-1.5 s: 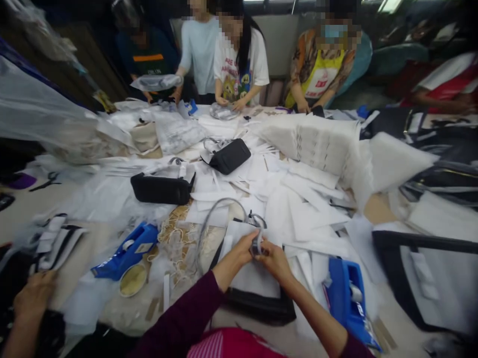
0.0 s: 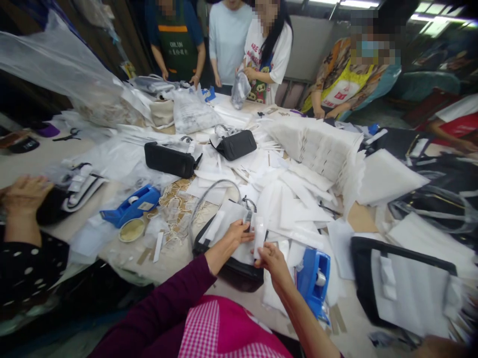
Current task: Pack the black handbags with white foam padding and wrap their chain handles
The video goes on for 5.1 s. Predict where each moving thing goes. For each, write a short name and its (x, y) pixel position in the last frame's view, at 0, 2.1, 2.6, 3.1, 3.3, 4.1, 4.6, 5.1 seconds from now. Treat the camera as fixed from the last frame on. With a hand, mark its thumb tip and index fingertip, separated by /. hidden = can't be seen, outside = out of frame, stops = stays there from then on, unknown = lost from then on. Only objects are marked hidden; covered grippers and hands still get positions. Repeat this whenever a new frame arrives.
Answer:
white foam handle wrap: (259, 239) hidden hidden hidden (249, 237) (254, 236) (254, 237) (250, 241)
small tan tape strip: hidden (155, 250) (154, 226) (220, 207) (268, 234) (257, 239) (258, 233) (248, 234)
right hand: (260, 246)/(261, 246) (164, 234)/(161, 236) (170, 220)/(165, 224) (227, 213)/(231, 215) (275, 236)/(280, 240) (259, 239)/(263, 241) (265, 235)/(264, 237) (255, 234)/(253, 235)

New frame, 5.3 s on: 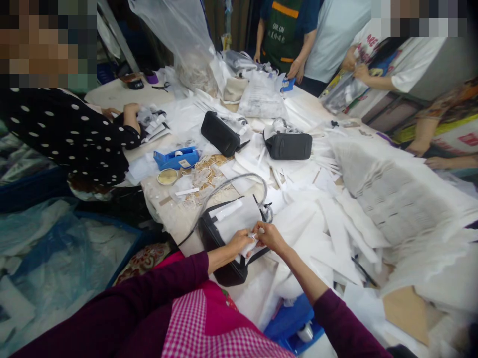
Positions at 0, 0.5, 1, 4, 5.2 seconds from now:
white foam handle wrap: (251, 241) (251, 238) (248, 239) (257, 238) (258, 234)
left hand: (259, 240)/(257, 239) (258, 237)/(256, 239) (253, 236)/(253, 238) (256, 235)/(251, 229) (256, 235)/(254, 232)
right hand: (258, 237)/(256, 234) (254, 236)/(251, 226) (250, 234)/(246, 233) (256, 297)/(254, 303) unknown

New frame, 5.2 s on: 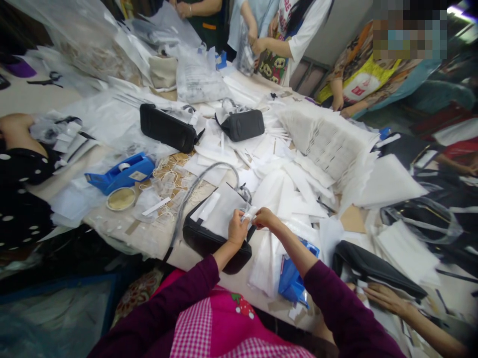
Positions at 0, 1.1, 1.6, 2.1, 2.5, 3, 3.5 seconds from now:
long plastic-covered bag strap: (198, 179) (200, 172) (204, 164) (207, 174) (208, 165) (219, 161) (216, 160)
left hand: (247, 218)/(245, 215) (191, 193)/(189, 188) (186, 188)/(189, 182) (197, 200)/(203, 204) (212, 176)/(221, 175) (216, 178)/(227, 172) (213, 174)/(223, 176)

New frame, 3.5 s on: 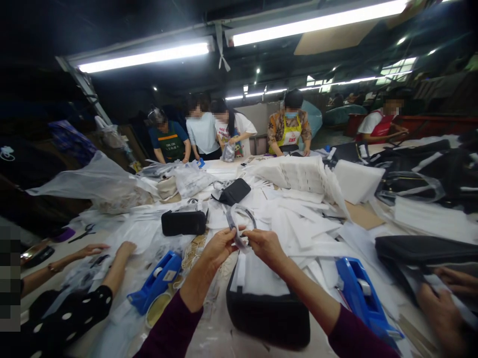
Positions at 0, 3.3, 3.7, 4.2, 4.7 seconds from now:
long plastic-covered bag strap: (235, 221) (243, 224) (249, 225) (248, 221) (249, 228)
left hand: (239, 229)/(243, 228) (242, 229)/(251, 234) (250, 230)/(257, 235) (248, 227)/(255, 229) (251, 236)/(254, 237)
right hand: (251, 238)/(241, 237) (246, 244)/(246, 248) (253, 245)/(252, 249) (250, 243)/(247, 245) (252, 257)/(252, 255)

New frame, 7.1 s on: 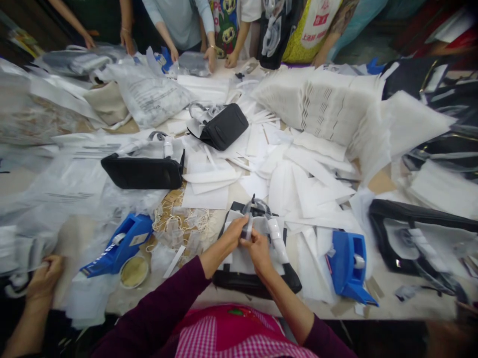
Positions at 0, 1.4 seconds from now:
black handbag with white foam padding: (255, 261) (245, 263)
right hand: (243, 239)/(241, 235) (244, 248)/(238, 249)

